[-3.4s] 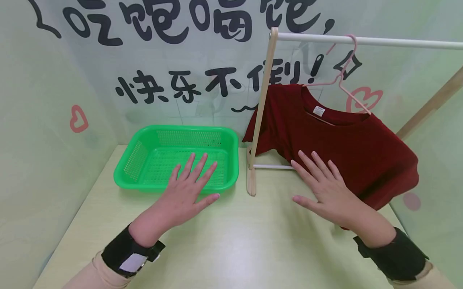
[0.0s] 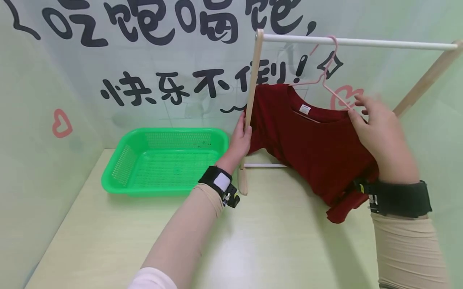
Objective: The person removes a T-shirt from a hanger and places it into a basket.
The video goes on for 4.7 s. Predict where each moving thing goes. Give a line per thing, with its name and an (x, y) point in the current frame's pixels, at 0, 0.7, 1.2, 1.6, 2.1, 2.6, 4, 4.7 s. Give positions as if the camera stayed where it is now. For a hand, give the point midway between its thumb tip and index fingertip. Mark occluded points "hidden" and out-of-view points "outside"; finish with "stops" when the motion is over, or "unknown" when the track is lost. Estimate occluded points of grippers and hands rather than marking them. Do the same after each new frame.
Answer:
dark red T-shirt: (317, 145) (315, 145) (318, 142) (321, 136) (324, 140) (325, 160) (334, 182) (337, 190)
pink clothes hanger: (320, 94) (320, 95) (327, 88) (335, 81) (339, 87) (340, 117) (341, 152) (347, 159)
left hand: (244, 120) (243, 122) (244, 123) (244, 122) (243, 122) (244, 122) (252, 124) (259, 143)
right hand: (342, 104) (342, 111) (350, 105) (358, 101) (363, 109) (363, 137) (373, 173) (381, 172)

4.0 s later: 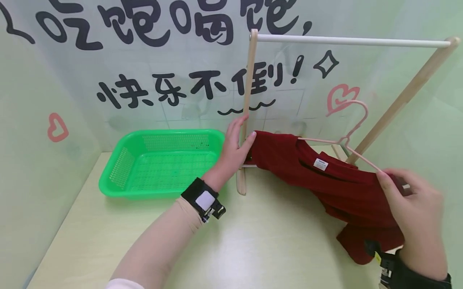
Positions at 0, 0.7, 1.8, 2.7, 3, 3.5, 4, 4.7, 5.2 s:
dark red T-shirt: (330, 183) (334, 190) (314, 198) (305, 204) (304, 206) (301, 205) (301, 205) (301, 204) (301, 199)
pink clothes hanger: (337, 153) (343, 159) (315, 163) (307, 170) (306, 171) (302, 171) (302, 174) (310, 174) (324, 172)
left hand: (249, 125) (255, 144) (246, 175) (238, 181) (237, 182) (233, 183) (231, 185) (224, 183) (217, 181)
right hand: (370, 173) (378, 173) (342, 164) (317, 164) (307, 162) (300, 162) (299, 165) (311, 166) (323, 165)

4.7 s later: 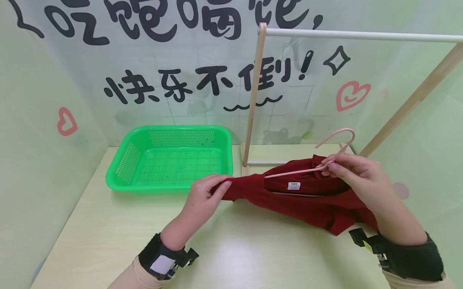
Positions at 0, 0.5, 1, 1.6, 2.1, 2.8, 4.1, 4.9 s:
dark red T-shirt: (308, 204) (308, 199) (307, 196) (308, 194) (308, 193) (308, 195) (301, 208) (301, 208)
pink clothes hanger: (318, 174) (333, 172) (336, 169) (342, 167) (342, 166) (344, 165) (310, 183) (306, 183)
left hand: (231, 181) (223, 179) (219, 178) (216, 177) (215, 176) (214, 177) (243, 185) (245, 191)
right hand: (320, 166) (332, 165) (337, 161) (345, 158) (347, 156) (348, 155) (313, 172) (307, 176)

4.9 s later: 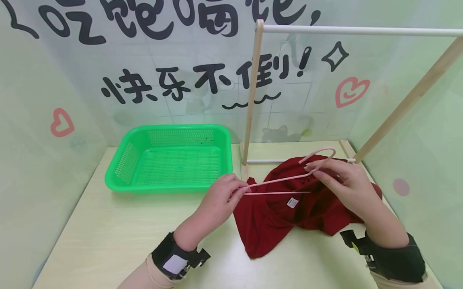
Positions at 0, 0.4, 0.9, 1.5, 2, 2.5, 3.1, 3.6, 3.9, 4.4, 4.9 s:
pink clothes hanger: (305, 180) (304, 176) (302, 177) (294, 172) (283, 170) (278, 169) (272, 166) (265, 163) (260, 156) (264, 156) (276, 165)
left hand: (245, 189) (241, 187) (237, 186) (230, 182) (221, 180) (216, 180) (210, 179) (203, 178) (201, 177) (204, 176) (215, 178)
right hand: (306, 172) (317, 174) (323, 175) (329, 174) (334, 175) (339, 174) (342, 172) (346, 171) (345, 170) (352, 160) (335, 171)

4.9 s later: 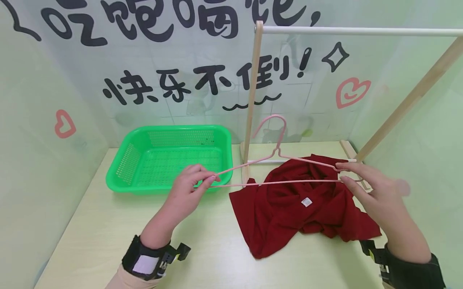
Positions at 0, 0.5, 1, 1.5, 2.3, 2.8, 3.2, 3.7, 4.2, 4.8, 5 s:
pink clothes hanger: (276, 165) (289, 166) (306, 160) (346, 143) (357, 137) (347, 133) (343, 119) (341, 91) (333, 81) (314, 97) (313, 96)
left hand: (215, 178) (225, 173) (227, 142) (228, 127) (243, 116) (247, 116) stops
right hand: (335, 172) (343, 178) (365, 181) (404, 176) (418, 175) (405, 170) (397, 159) (388, 129) (374, 116) (356, 126) (355, 127)

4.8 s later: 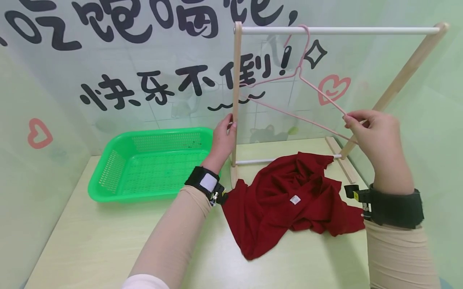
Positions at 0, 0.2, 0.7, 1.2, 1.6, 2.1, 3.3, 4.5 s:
right hand: (336, 120) (336, 120) (337, 114) (341, 115) (347, 126) (351, 134) (307, 184) (279, 196)

